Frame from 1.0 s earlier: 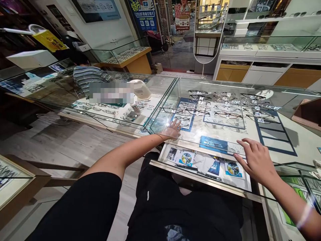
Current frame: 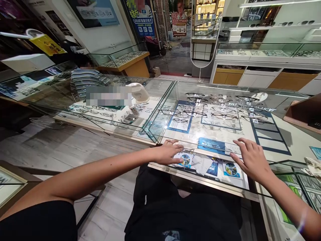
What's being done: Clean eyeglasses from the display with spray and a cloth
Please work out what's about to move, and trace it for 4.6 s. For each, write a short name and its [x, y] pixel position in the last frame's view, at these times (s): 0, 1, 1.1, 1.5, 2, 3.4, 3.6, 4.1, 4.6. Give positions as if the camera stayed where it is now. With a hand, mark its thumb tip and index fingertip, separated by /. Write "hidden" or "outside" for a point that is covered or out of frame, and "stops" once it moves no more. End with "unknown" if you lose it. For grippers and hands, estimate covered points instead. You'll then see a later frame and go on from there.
left hand: [183, 162]/[186, 152] [180, 114]/[177, 106] [179, 115]/[177, 106] [177, 112]/[173, 110] [184, 153]/[179, 155] [190, 174]/[188, 157] [190, 171]/[191, 142] [179, 107]/[176, 100] [179, 108]/[176, 103]

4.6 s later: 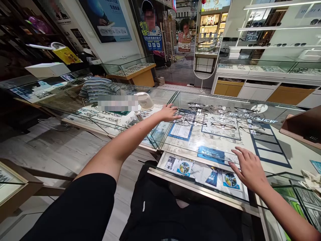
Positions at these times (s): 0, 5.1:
left hand: [181, 117]/[178, 112] [181, 106]/[182, 104]
right hand: [230, 161]/[232, 151] [256, 168]/[254, 151]

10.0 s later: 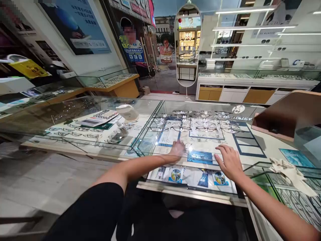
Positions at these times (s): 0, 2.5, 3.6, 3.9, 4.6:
right hand: [216, 155]/[215, 150] [214, 156]/[215, 149] [215, 154]/[216, 149] [216, 155]/[216, 149] [215, 170]/[215, 151]

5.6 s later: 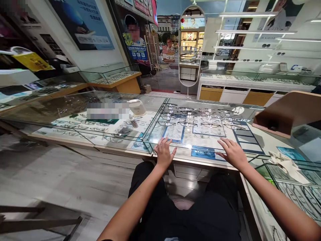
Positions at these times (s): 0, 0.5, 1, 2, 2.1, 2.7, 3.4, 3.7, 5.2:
small white spray bottle: [133, 122] [133, 121] [142, 120] [162, 123] stops
thin dark-framed eyeglasses with tag: hidden hidden hidden [233, 120] [234, 121] [221, 132] stops
left hand: [174, 148]/[172, 142] [139, 124]/[124, 119] [151, 120]/[147, 118] [167, 126]/[165, 124] [168, 126]/[164, 122] [193, 126]/[193, 125] [162, 103]/[161, 105] [165, 121]/[165, 120] [168, 103]/[167, 102]
right hand: [218, 152]/[218, 142] [218, 152]/[218, 141] [217, 153]/[217, 140] [233, 116]/[232, 127] [234, 118]/[233, 130] [227, 128]/[220, 131] [228, 130]/[224, 133] stops

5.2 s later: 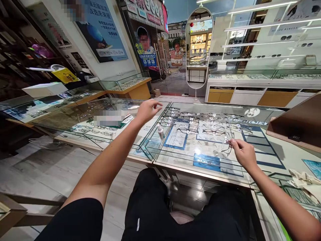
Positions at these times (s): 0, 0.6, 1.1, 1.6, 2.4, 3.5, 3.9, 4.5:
thin dark-framed eyeglasses with tag: [228, 144] [228, 147] [227, 147] [229, 146] [228, 146] [239, 141] [238, 141] [222, 147]
left hand: [165, 109]/[165, 108] [186, 129]/[187, 130] [188, 126]/[188, 128] [208, 129]/[207, 128] [212, 126]/[212, 127] [236, 129]/[238, 129] [232, 124]/[235, 125] [210, 143]/[211, 142]
right hand: [232, 140]/[229, 144] [230, 142]/[229, 146] [230, 141]/[228, 146] [232, 141]/[229, 145] [231, 140]/[228, 144] [242, 136]/[236, 137] [243, 136]/[237, 137] [225, 141]/[221, 141]

